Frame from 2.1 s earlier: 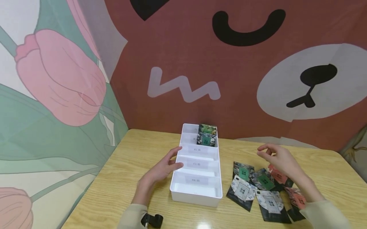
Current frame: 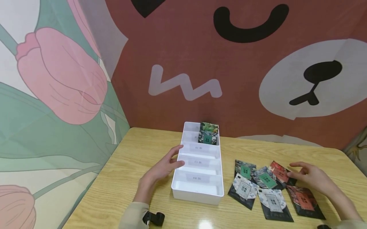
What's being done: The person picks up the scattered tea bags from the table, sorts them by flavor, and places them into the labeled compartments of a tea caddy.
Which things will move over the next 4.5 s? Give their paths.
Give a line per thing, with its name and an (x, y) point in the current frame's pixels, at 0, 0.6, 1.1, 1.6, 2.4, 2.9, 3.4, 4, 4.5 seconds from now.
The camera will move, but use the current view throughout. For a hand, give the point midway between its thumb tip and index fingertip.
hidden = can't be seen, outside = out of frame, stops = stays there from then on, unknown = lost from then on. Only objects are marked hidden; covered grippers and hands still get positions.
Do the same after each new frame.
red and black tea bag: (281, 173) (281, 173) (281, 172) (282, 172) (281, 167) (278, 163) (272, 154) (249, 145) (228, 141)
right hand: (291, 168) (289, 173) (291, 177) (292, 177) (295, 165) (292, 159) (286, 151) (263, 142) (241, 138)

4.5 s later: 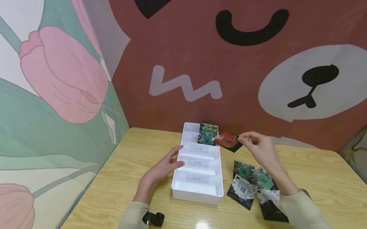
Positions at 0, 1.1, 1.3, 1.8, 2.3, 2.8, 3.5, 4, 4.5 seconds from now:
red and black tea bag: (229, 141) (200, 144) (202, 146) (203, 147) (205, 147) (208, 144) (207, 141) (205, 150) (207, 150)
right hand: (240, 139) (210, 142) (212, 143) (214, 144) (216, 145) (219, 147) (218, 146) stops

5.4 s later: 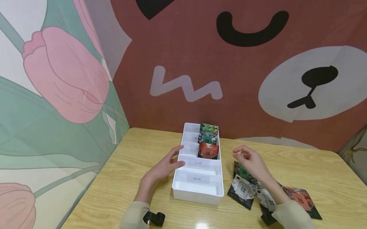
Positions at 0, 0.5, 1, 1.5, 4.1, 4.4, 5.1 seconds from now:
red and black tea bag: (303, 202) (303, 202) (303, 202) (303, 202) (304, 206) (305, 201) (296, 179)
right hand: (235, 154) (254, 159) (267, 164) (289, 176) (305, 199) (308, 190) (309, 170)

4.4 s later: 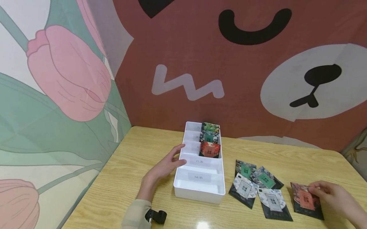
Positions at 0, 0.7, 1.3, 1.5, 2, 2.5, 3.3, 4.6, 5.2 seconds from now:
red and black tea bag: (307, 200) (298, 177) (285, 167) (279, 164) (263, 156) (247, 148) (220, 140) (210, 150) (210, 151)
right hand: (310, 190) (311, 169) (296, 160) (290, 158) (274, 151) (257, 143) (229, 134) (217, 144) (225, 148)

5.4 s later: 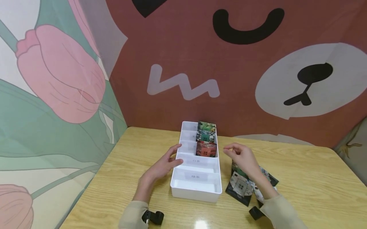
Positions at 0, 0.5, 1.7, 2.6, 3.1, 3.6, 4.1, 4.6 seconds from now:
white and black tea bag: (240, 188) (240, 188) (240, 188) (241, 188) (238, 176) (239, 169) (241, 170) (236, 162)
right hand: (225, 150) (238, 160) (249, 183) (252, 188) (252, 181) (255, 172) (254, 162) (248, 155)

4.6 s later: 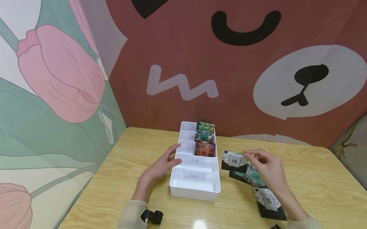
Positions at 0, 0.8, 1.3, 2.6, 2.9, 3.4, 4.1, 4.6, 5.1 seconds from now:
white and black tea bag: (235, 162) (221, 152) (206, 150) (204, 164) stops
right hand: (246, 155) (232, 144) (216, 141) (216, 151) (219, 154) (229, 158) (244, 168) (250, 173) (257, 178)

